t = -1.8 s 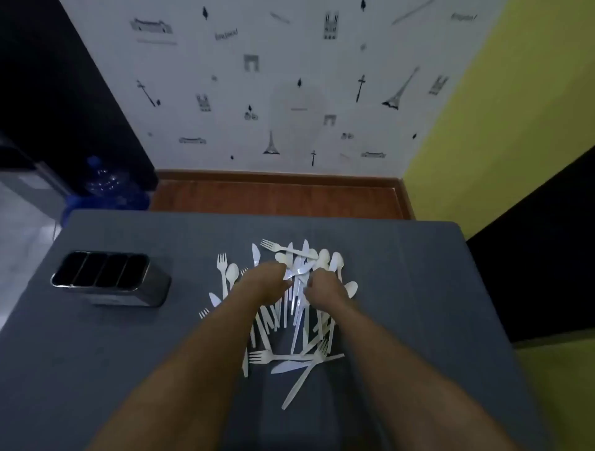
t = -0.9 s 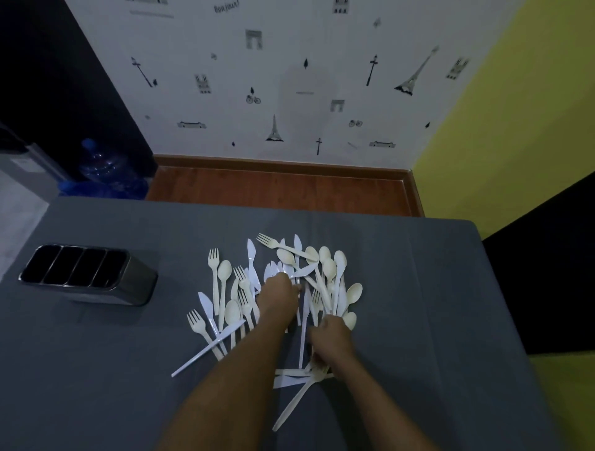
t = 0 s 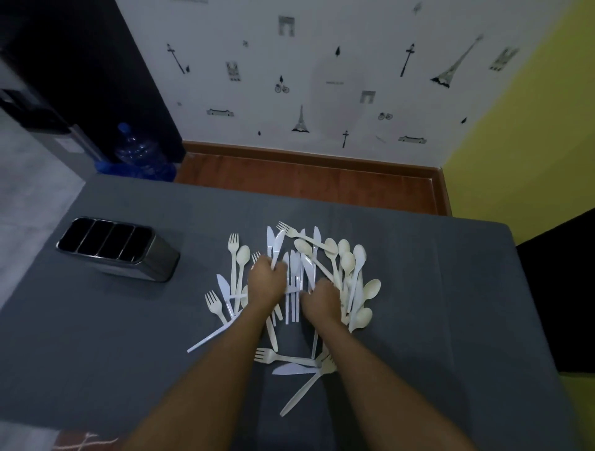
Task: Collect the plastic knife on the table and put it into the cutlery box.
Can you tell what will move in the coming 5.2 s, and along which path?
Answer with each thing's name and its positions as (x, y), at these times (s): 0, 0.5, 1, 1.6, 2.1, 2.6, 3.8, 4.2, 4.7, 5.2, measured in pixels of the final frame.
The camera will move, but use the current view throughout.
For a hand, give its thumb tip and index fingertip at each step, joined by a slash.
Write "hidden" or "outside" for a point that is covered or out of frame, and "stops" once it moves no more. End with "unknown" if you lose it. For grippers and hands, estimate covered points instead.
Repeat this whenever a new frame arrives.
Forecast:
bunch of white plastic knives: (276, 249) (286, 249) (278, 257) (284, 259) (271, 243) (275, 228) (307, 253) (300, 265) (290, 258) (294, 265)
bunch of white plastic knives: (310, 272) (317, 278) (310, 275) (316, 278) (294, 272) (317, 264) (345, 281) (322, 259) (317, 256) (336, 284)
left hand: (279, 264)/(278, 272) (295, 264)/(286, 272) (274, 262)/(271, 277) (294, 283)/(284, 286) (267, 255)/(267, 264) (270, 251)/(266, 253) (316, 275)/(306, 277) (299, 281)/(293, 287) (286, 269)/(285, 278) (297, 276)/(297, 288)
right hand: (304, 290)/(311, 293) (316, 299)/(319, 305) (295, 303)/(299, 306) (319, 298)/(312, 298) (296, 296)/(298, 300) (316, 284)/(311, 285) (336, 294)/(331, 295) (321, 275)/(317, 280) (310, 274)/(313, 282) (332, 312)/(326, 301)

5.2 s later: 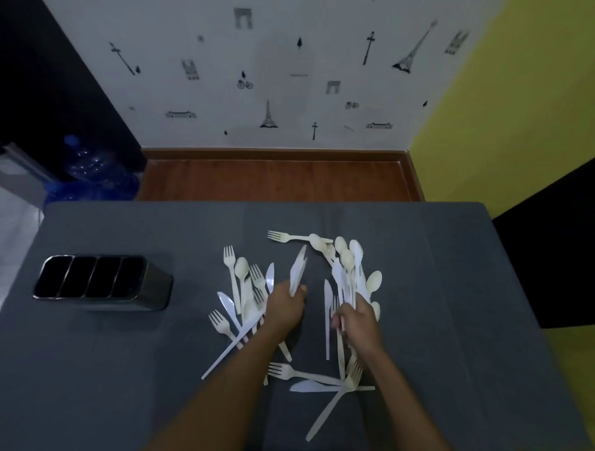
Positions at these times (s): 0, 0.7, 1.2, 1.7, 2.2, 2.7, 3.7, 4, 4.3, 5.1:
bunch of white plastic knives: (297, 273) (246, 295) (233, 315) (211, 310) (226, 308) (233, 309) (257, 288) (307, 273) (342, 270) (325, 258)
bunch of white plastic knives: (342, 286) (327, 299) (309, 291) (276, 269) (266, 274) (293, 293) (306, 367) (362, 304) (383, 272) (396, 278)
left hand: (302, 284)/(302, 295) (252, 313)/(249, 319) (242, 330)/(238, 338) (217, 319)/(218, 331) (240, 324)/(233, 333) (238, 332)/(233, 338) (270, 301)/(269, 315) (321, 293)/(308, 295) (351, 289)/(347, 292) (330, 276)/(333, 287)
right hand: (343, 315)/(335, 305) (322, 315)/(324, 322) (307, 313)/(304, 313) (272, 292)/(283, 291) (264, 299)/(275, 292) (300, 308)/(300, 307) (316, 385)/(322, 382) (357, 318)/(357, 305) (370, 282)/(374, 285) (386, 302)/(386, 292)

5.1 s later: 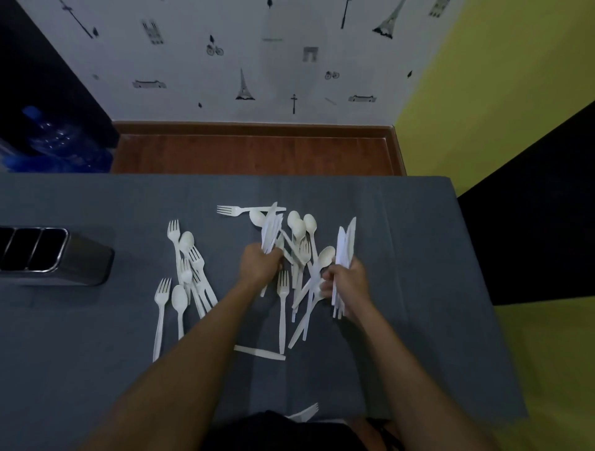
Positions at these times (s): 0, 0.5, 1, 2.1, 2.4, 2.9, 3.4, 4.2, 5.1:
bunch of white plastic knives: (271, 232) (278, 248) (295, 264) (279, 257) (257, 262) (184, 266) (147, 268) (176, 257) (191, 252)
bunch of white plastic knives: (344, 253) (316, 277) (340, 281) (339, 282) (327, 271) (299, 264) (268, 260) (313, 280) (218, 272)
left hand: (276, 252)/(278, 262) (285, 269)/(284, 269) (296, 286)/(286, 283) (282, 274)/(274, 274) (260, 279)/(255, 286) (199, 275)/(197, 289) (167, 279)/(165, 295) (188, 265)/(190, 284) (226, 268)/(221, 278)
right hand: (332, 277)/(333, 267) (304, 302)/(313, 305) (323, 298)/(323, 299) (323, 300)/(321, 298) (313, 289)/(313, 293) (292, 287)/(292, 279) (253, 271)/(254, 278) (295, 284)/(293, 299) (210, 296)/(217, 288)

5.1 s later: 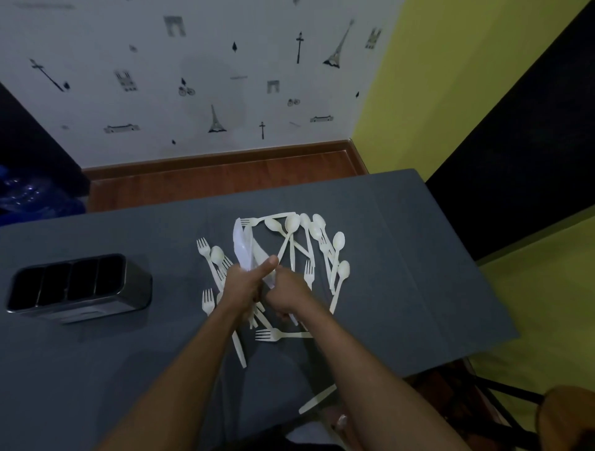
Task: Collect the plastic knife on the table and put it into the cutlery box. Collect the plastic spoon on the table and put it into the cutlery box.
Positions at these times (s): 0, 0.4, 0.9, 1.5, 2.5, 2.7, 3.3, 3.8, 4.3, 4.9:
bunch of white plastic knives: (244, 251) (234, 252) (246, 265) (249, 260) outside outside outside (9, 272) (25, 276) (9, 281)
bunch of white plastic knives: (266, 266) (262, 278) hidden hidden hidden hidden hidden hidden hidden hidden
left hand: (278, 257)/(270, 270) (267, 260)/(258, 263) (268, 253)/(266, 254) (278, 250)/(273, 246) outside outside outside (29, 266)/(18, 270) (49, 277)/(2, 272) (92, 226)/(42, 197)
right hand: (265, 286)/(266, 280) (269, 304)/(274, 296) (297, 279)/(287, 282) (298, 273)/(291, 267) (112, 298)/(128, 238) (102, 306)/(110, 255) (111, 296)/(115, 251) (112, 297)/(114, 250) (111, 298)/(114, 250) (205, 229)/(215, 200)

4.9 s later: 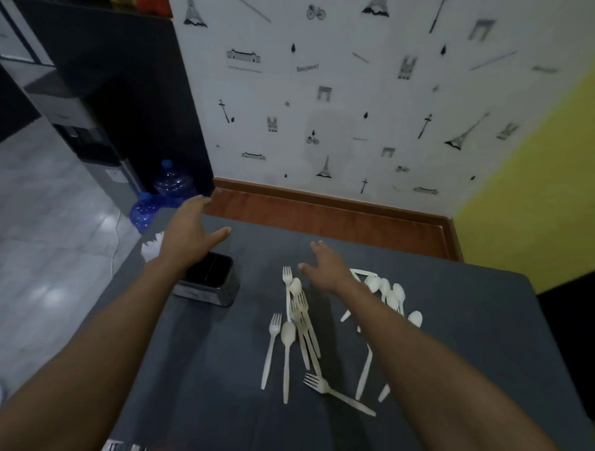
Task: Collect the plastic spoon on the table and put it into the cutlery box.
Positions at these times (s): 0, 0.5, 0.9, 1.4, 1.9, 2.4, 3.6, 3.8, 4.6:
bunch of cream plastic spoons: (288, 339) (288, 339) (287, 351) (281, 336) (296, 312) (351, 291) (345, 292) (347, 289) (335, 274)
bunch of cream plastic spoons: (410, 356) (410, 356) (410, 356) (410, 357) (435, 347) (425, 323) (368, 288) (371, 287) (385, 283)
left hand: (228, 232)/(207, 202) (315, 264)/(305, 247) (301, 331)/(293, 333) (289, 349)/(286, 352) (309, 317)/(295, 309) (358, 303)/(354, 311) (354, 308)/(352, 310) (363, 296)/(358, 311) (347, 278)/(351, 292)
right hand: (300, 263)/(315, 241) (377, 283)/(387, 270) (385, 357)/(393, 364) (403, 362)/(412, 374) (430, 348)/(423, 354) (410, 334)/(413, 340) (365, 307)/(368, 307) (369, 301)/(367, 306) (384, 302)/(387, 304)

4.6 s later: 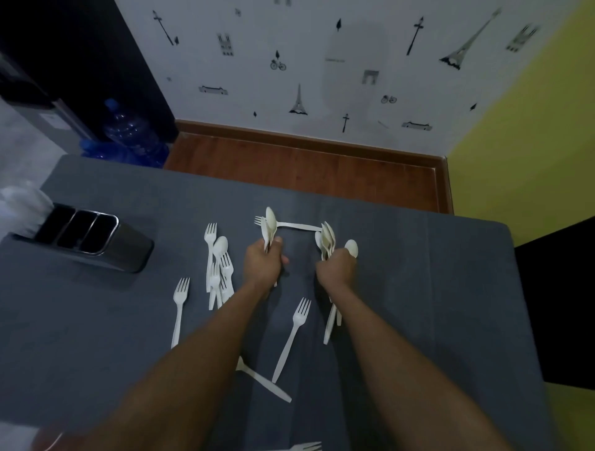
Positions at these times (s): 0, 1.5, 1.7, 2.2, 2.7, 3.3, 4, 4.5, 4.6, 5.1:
bunch of cream plastic spoons: (269, 230) (208, 235) (211, 231) (181, 219) (144, 237) (183, 264) (202, 260) (226, 260) (223, 259) (147, 215)
bunch of cream plastic spoons: (326, 240) (369, 270) (359, 277) (347, 267) (332, 260) (223, 275) hidden hidden hidden hidden
left hand: (275, 236)/(280, 252) (220, 242)/(212, 258) (227, 251)/(214, 256) (190, 225)/(187, 236) (165, 241)/(161, 245) (195, 257)/(221, 271) (227, 259)/(231, 267) (241, 240)/(241, 247) (250, 246)/(242, 246) (175, 201)/(173, 201)
right hand: (323, 262)/(327, 264) (362, 295)/(357, 291) (348, 292)/(349, 290) (340, 288)/(345, 290) (321, 276)/(319, 282) (226, 302)/(218, 304) (225, 304)/(233, 300) (276, 273)/(254, 281) (275, 267)/(253, 274) (237, 245)/(223, 253)

